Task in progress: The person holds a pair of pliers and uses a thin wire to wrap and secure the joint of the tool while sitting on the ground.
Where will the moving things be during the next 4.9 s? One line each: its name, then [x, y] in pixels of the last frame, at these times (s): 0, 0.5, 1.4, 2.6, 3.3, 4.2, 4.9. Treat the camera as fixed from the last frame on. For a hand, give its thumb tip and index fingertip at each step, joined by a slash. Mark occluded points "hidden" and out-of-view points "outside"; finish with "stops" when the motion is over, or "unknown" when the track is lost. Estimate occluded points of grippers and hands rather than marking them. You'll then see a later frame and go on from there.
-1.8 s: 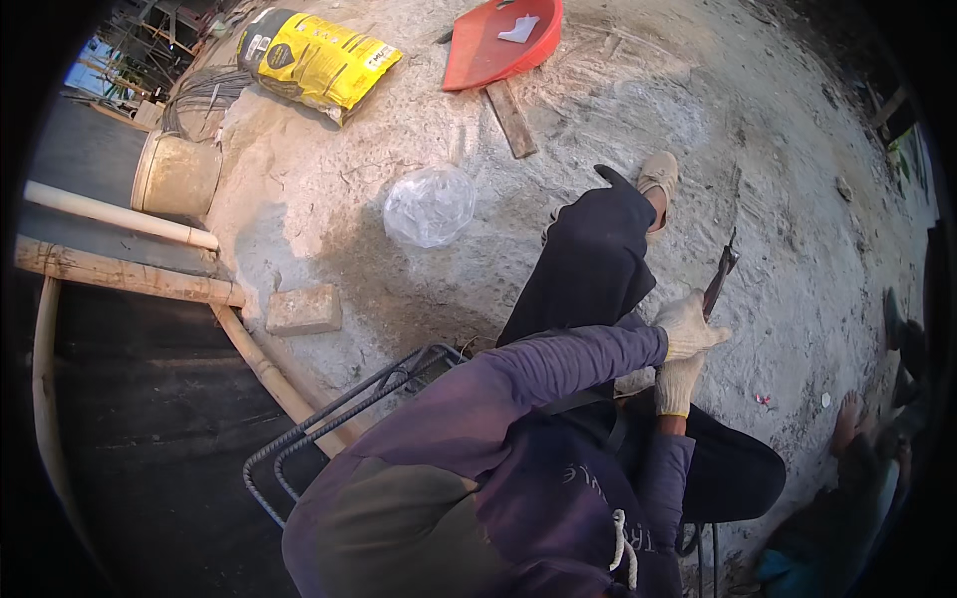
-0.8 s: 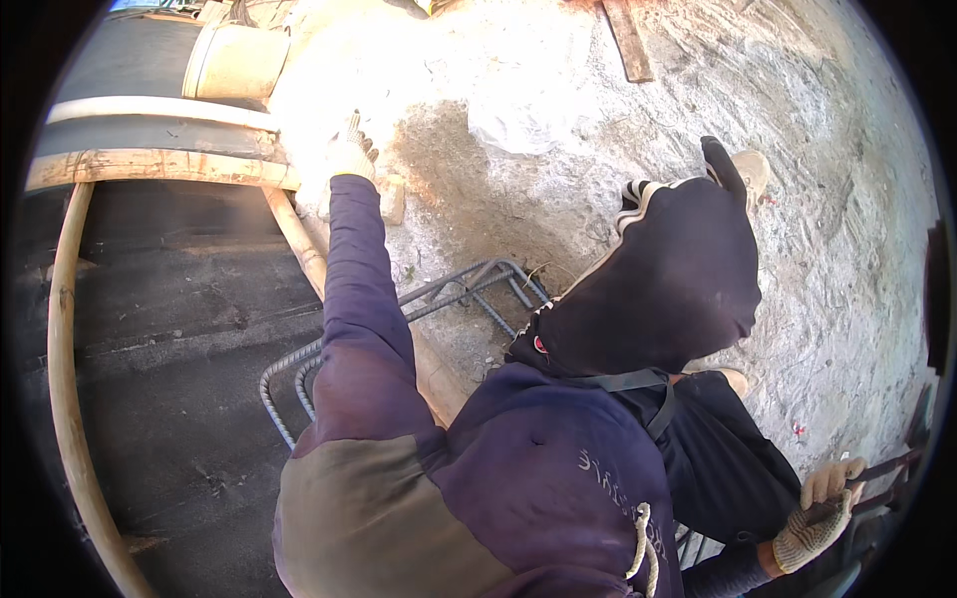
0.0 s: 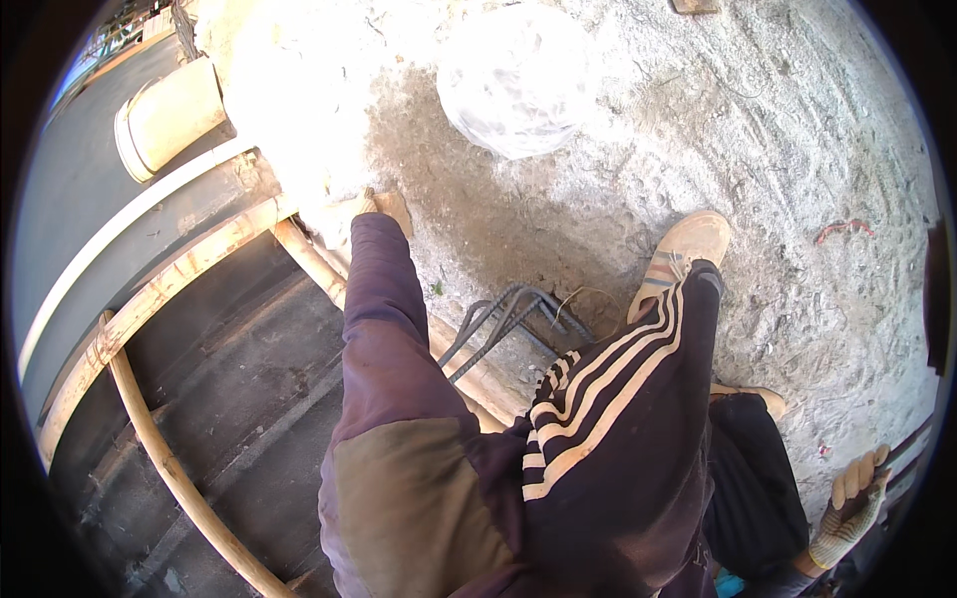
tan brick: [377, 215] [488, 206] [772, 258] [651, 352] [652, 367] hidden hidden
left hand: [386, 192]/[369, 196] [425, 224]/[452, 201] [644, 221]/[633, 219] [655, 317]/[634, 316] [638, 341]/[619, 341] [749, 196]/[731, 193] unknown

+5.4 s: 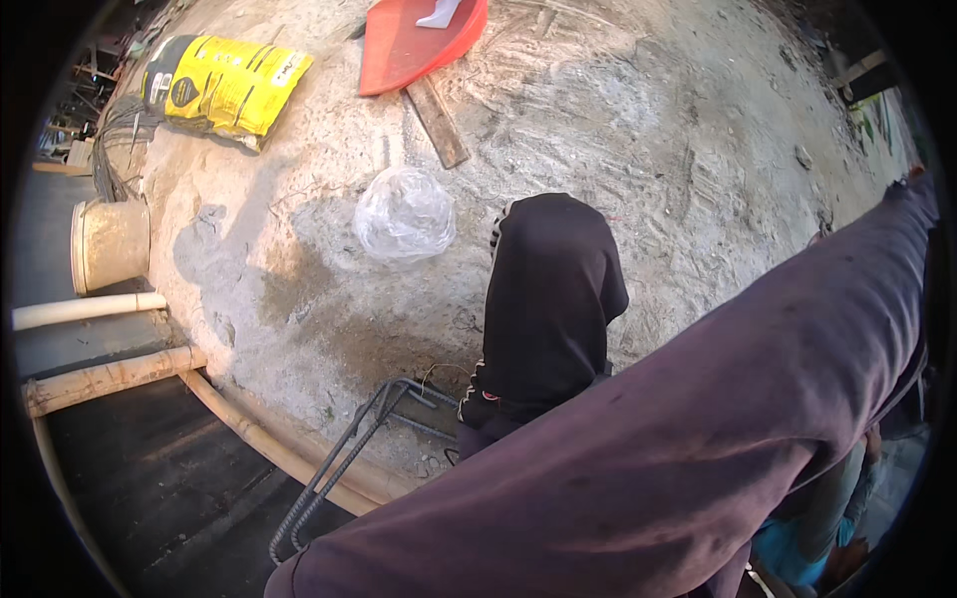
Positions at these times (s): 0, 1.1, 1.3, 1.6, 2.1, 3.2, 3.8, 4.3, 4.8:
red pincer pliers with black grips: hidden [766, 279] [782, 278] [748, 272] [751, 262] [746, 270] stops
left hand: [920, 243]/[909, 184] [800, 195]/[793, 208] [804, 177]/[801, 189] [764, 184]/[758, 194] [761, 168]/[756, 178] [760, 173]/[754, 185] [754, 174]/[750, 187] stops
right hand: [809, 287]/[795, 281] [737, 300]/[716, 307] [758, 304]/[737, 315] [727, 295]/[709, 321] [741, 288]/[718, 299] [746, 304]/[716, 287] [738, 305]/[712, 298] [741, 300]/[712, 314] [720, 309]/[704, 312]

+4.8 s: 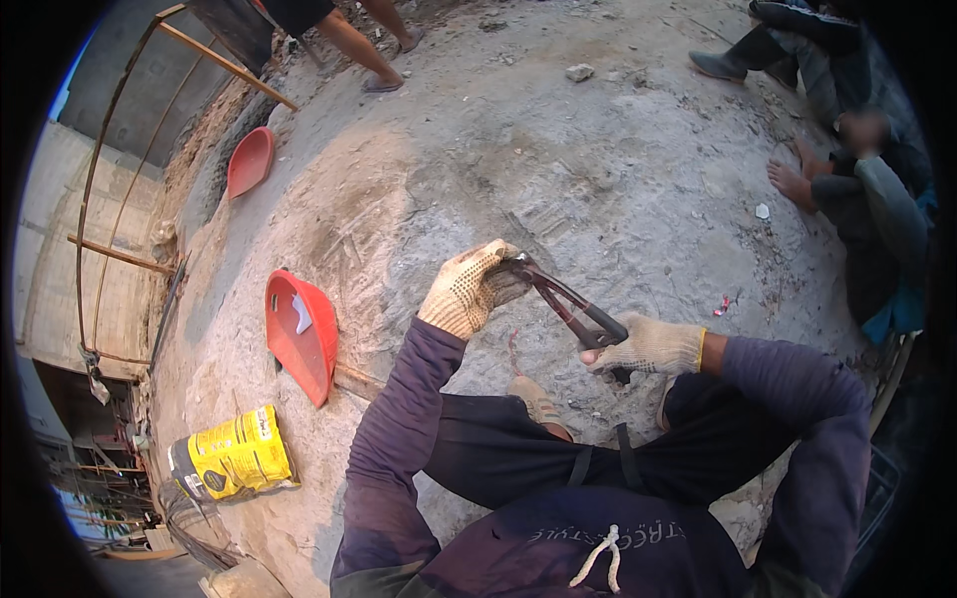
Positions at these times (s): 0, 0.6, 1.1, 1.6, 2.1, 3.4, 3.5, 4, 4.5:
left hand: [491, 251]/[506, 244] [494, 252]/[509, 249] [486, 238]/[502, 236] [487, 237]/[503, 239] [501, 246]/[511, 247] [515, 232]/[531, 238] [523, 237]/[541, 243] [526, 247]/[539, 251] [525, 244]/[540, 250]
right hand: [583, 363]/[595, 358] [580, 365]/[605, 372] [587, 340]/[587, 351] [592, 344]/[571, 325] [594, 351]/[573, 326] [616, 360]/[609, 365] [613, 361]/[605, 368] [612, 364]/[599, 367] [614, 365]/[595, 366]

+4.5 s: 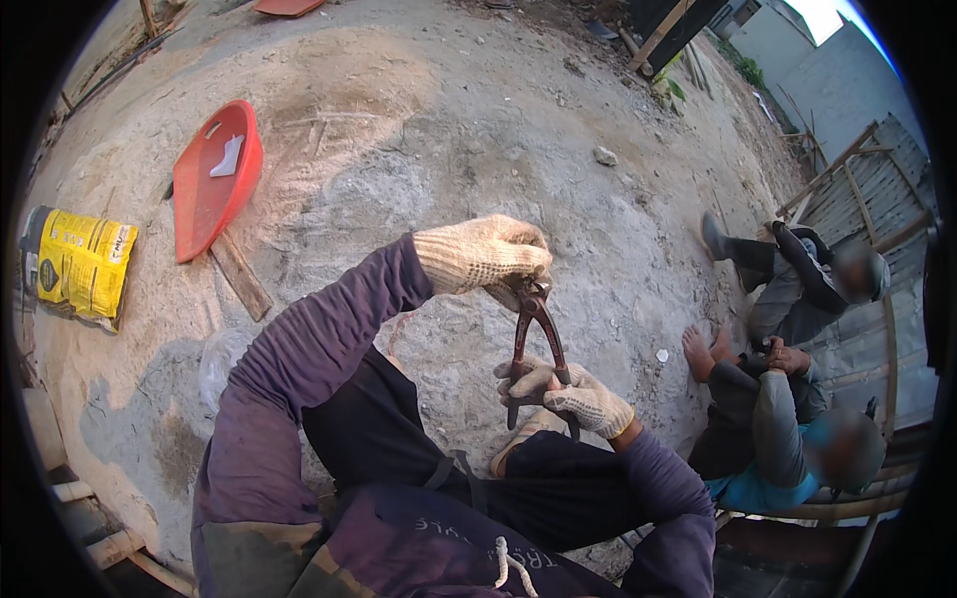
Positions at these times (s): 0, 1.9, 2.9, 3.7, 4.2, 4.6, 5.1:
right hand: [545, 401]/[514, 392] [547, 380]/[519, 368] [530, 377]/[514, 362] [537, 387]/[508, 358] [535, 379]/[508, 352] [536, 392]/[508, 358] [519, 395]/[506, 380]

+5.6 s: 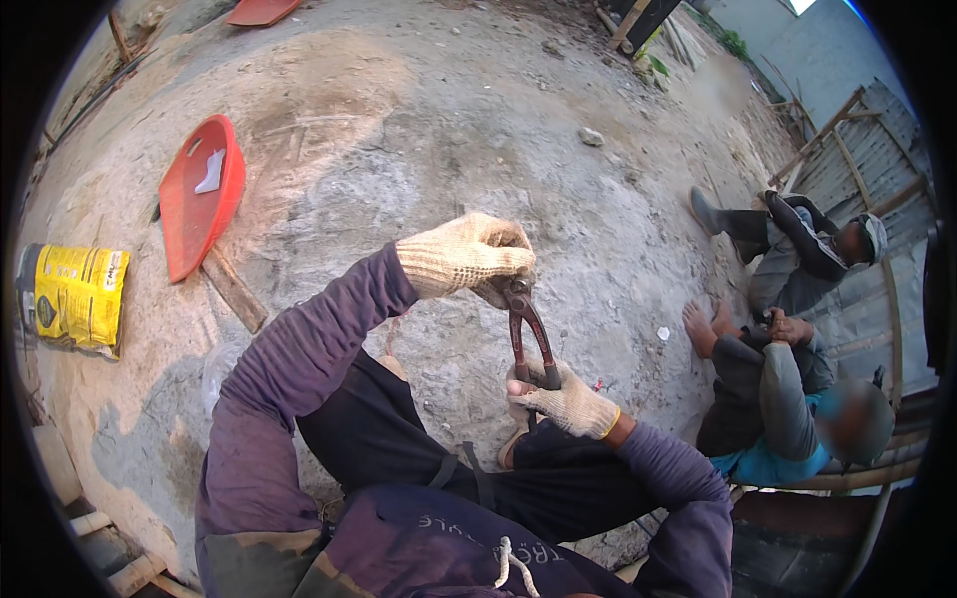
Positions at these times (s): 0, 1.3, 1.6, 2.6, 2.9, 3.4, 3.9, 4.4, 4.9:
red pincer pliers with black grips: [531, 347] [521, 316] [537, 287] [538, 316] [559, 314] [566, 344] [568, 328] [538, 331] [528, 333]
short bent piece of wire: hidden hidden [521, 199] [531, 243] [572, 245] [590, 272] hidden hidden hidden
left hand: [534, 261]/[527, 270] [517, 220]/[515, 230] [544, 237]/[540, 238] [567, 320]/[581, 323] [579, 330]/[578, 344] [595, 367]/[593, 378] [575, 216]/[578, 226] [550, 239]/[546, 248] [545, 237]/[545, 244]
right hand: [508, 386]/[512, 393] [506, 371]/[518, 383] [514, 338]/[528, 351] [538, 388]/[510, 373] [527, 373]/[510, 378] [546, 389]/[520, 401] [548, 361]/[533, 377] [526, 374]/[515, 384] [518, 381]/[500, 353]

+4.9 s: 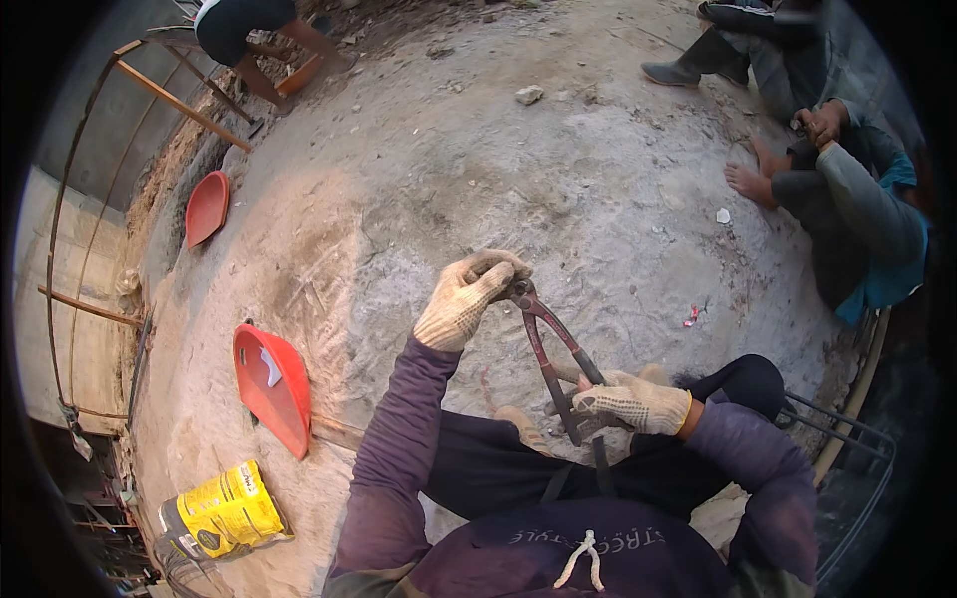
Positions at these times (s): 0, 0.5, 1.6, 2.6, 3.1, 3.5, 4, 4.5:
left hand: [507, 267]/[520, 265] [519, 255]/[532, 254] [512, 251]/[524, 248] [518, 255]/[525, 256] [517, 256]/[525, 258] [520, 261]/[529, 263] [527, 265]/[532, 269] [517, 269]/[519, 269]
right hand: [576, 401]/[558, 375] [583, 397]/[568, 376] [579, 404]/[565, 356] [575, 405]/[565, 350] [577, 398]/[564, 366] [572, 395]/[575, 392] [568, 399]/[585, 403] [571, 392]/[575, 396]

